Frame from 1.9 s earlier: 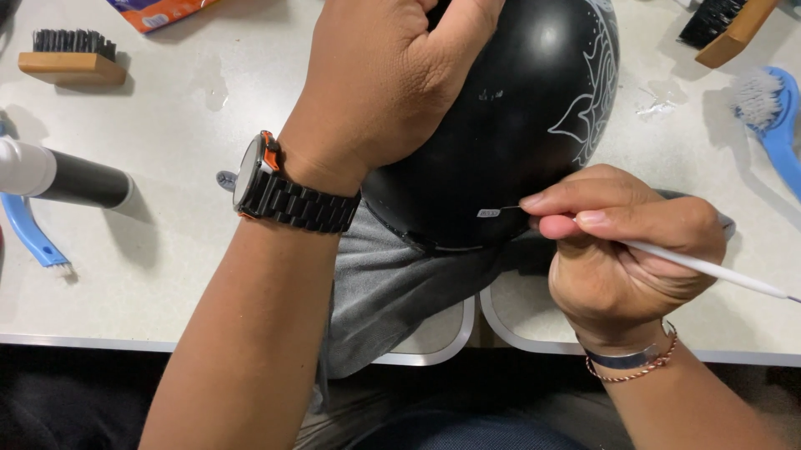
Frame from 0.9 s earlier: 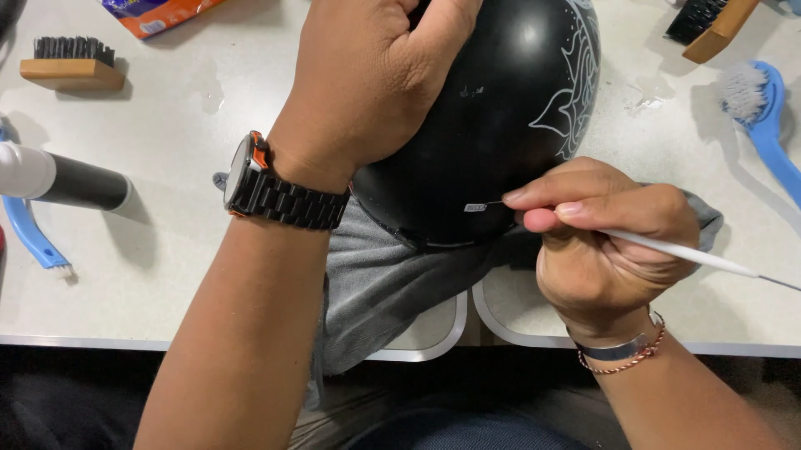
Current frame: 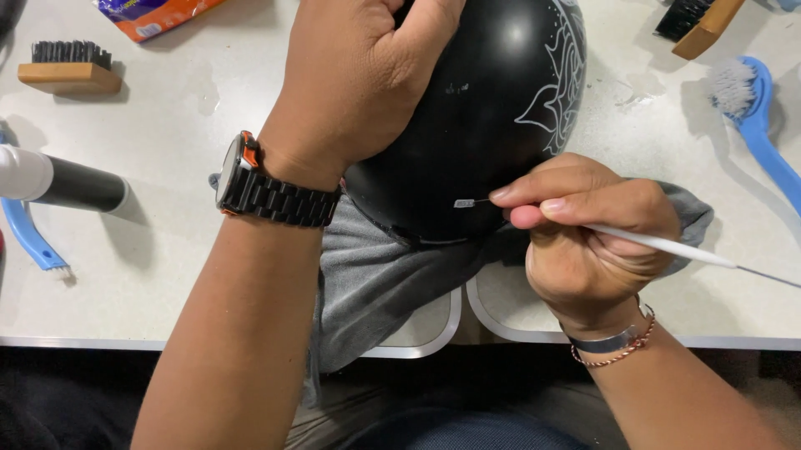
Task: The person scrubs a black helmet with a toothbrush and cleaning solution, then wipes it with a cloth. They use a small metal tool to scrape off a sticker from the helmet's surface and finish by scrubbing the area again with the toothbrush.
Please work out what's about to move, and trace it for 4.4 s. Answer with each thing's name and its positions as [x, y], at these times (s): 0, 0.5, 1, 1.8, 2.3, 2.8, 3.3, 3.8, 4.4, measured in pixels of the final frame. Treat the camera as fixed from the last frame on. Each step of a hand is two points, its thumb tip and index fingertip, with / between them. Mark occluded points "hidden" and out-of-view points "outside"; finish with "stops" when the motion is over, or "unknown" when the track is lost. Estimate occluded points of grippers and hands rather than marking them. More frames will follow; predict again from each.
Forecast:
metal pick with white handle: [645, 240] [636, 253] [644, 256] [652, 250] [644, 260] [647, 260] [660, 255] [647, 257] [648, 263]

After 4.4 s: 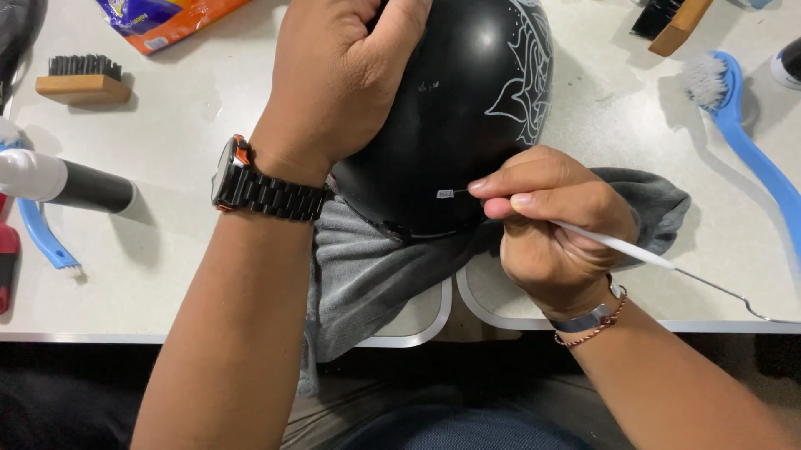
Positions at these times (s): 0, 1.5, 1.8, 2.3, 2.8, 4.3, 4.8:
metal pick with white handle: [608, 240] [593, 173] [588, 179] [583, 187] [594, 174] [589, 188] [583, 192]
left hand: outside/[356, 38] outside outside outside stops
right hand: [493, 192]/[524, 211] [489, 137]/[525, 142] [489, 145]/[522, 152] [483, 141]/[520, 157] [490, 145]/[522, 150] [490, 148]/[524, 164] [487, 145]/[521, 164]

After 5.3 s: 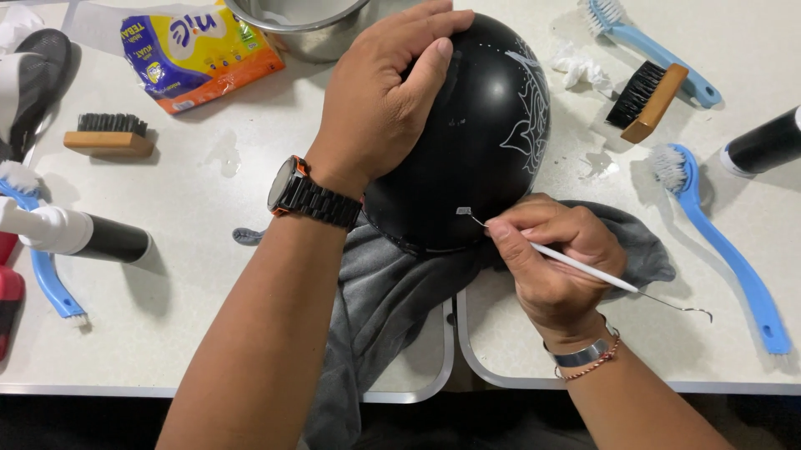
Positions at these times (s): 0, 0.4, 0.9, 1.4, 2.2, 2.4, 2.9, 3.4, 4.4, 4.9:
metal pick with white handle: [583, 267] [582, 264] [588, 261] [580, 264] [583, 261] [583, 259] [585, 257] [591, 251] [595, 252] [588, 255]
left hand: [444, 45]/[472, 20] [446, 44]/[471, 21] [444, 45]/[473, 20] [443, 46]/[471, 24] [441, 46]/[469, 26] [441, 47]/[472, 27] [440, 47]/[471, 27] [439, 45]/[401, 77] [439, 45]/[400, 79] [440, 45]/[402, 84]
right hand: [494, 223]/[529, 239] [496, 216]/[529, 238] [499, 216]/[533, 235] [493, 212]/[527, 237] stops

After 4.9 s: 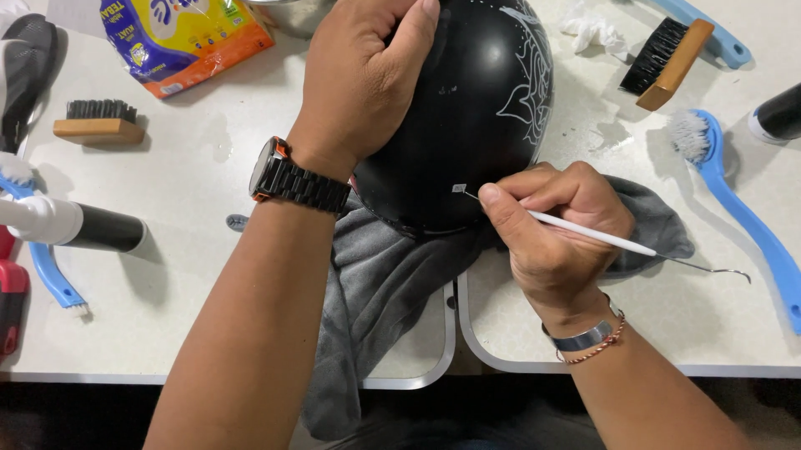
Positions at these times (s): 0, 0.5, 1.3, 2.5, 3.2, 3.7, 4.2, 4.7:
metal pick with white handle: [595, 234] [597, 233] [595, 232] [593, 231] [592, 232] [594, 227] [598, 225] [604, 208]
left hand: [426, 4]/[386, 51] [427, 3]/[383, 50] [427, 2]/[384, 54] [425, 2]/[379, 51] outside/[377, 51] outside/[380, 54] outside/[380, 54] [425, 2]/outside
right hand: [489, 186]/[531, 213] [491, 187]/[533, 212] [490, 186]/[531, 208] [488, 183]/[530, 208] [489, 180]/[527, 207] [489, 178]/[530, 205] [491, 183]/[537, 207] [505, 196]/[537, 199]

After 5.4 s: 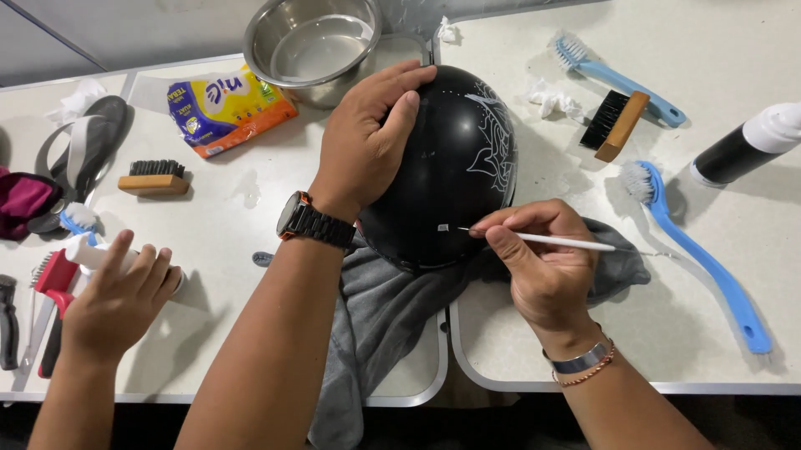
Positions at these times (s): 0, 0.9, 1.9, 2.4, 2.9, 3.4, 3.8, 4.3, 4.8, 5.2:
metal pick with white handle: [561, 241] [553, 254] [549, 256] [549, 257] [547, 258] [551, 252] [548, 254] [550, 251] [547, 250] [555, 246]
right hand: [492, 227]/[511, 227] [476, 227]/[509, 239] [473, 227]/[506, 239] [475, 230]/[510, 239] [474, 228]/[508, 240] [477, 225]/[511, 237] [474, 225]/[510, 237] [477, 222]/[513, 237] stops

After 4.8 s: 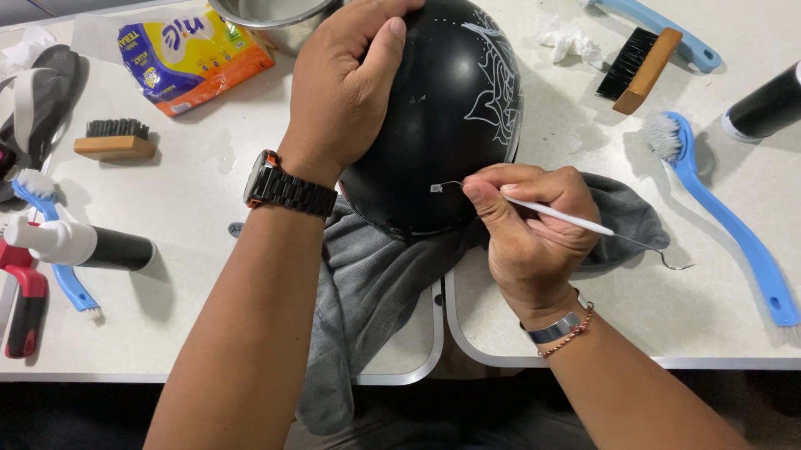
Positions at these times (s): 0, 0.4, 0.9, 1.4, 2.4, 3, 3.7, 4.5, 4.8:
metal pick with white handle: [558, 214] [568, 209] [559, 211] [569, 204] [563, 201] [564, 203] [562, 196] stops
left hand: [395, 25]/[423, 5] [393, 26]/[421, 7] [392, 26]/[360, 65] [393, 23]/[419, 2] [431, 189]/[404, 91] stops
right hand: [472, 183]/[514, 199] [479, 182]/[521, 196] [469, 182]/[513, 197] [482, 178]/[521, 192] [471, 180]/[511, 188] [468, 180]/[511, 188] [467, 181]/[505, 187] [477, 168]/[513, 179] [472, 174]/[510, 183]

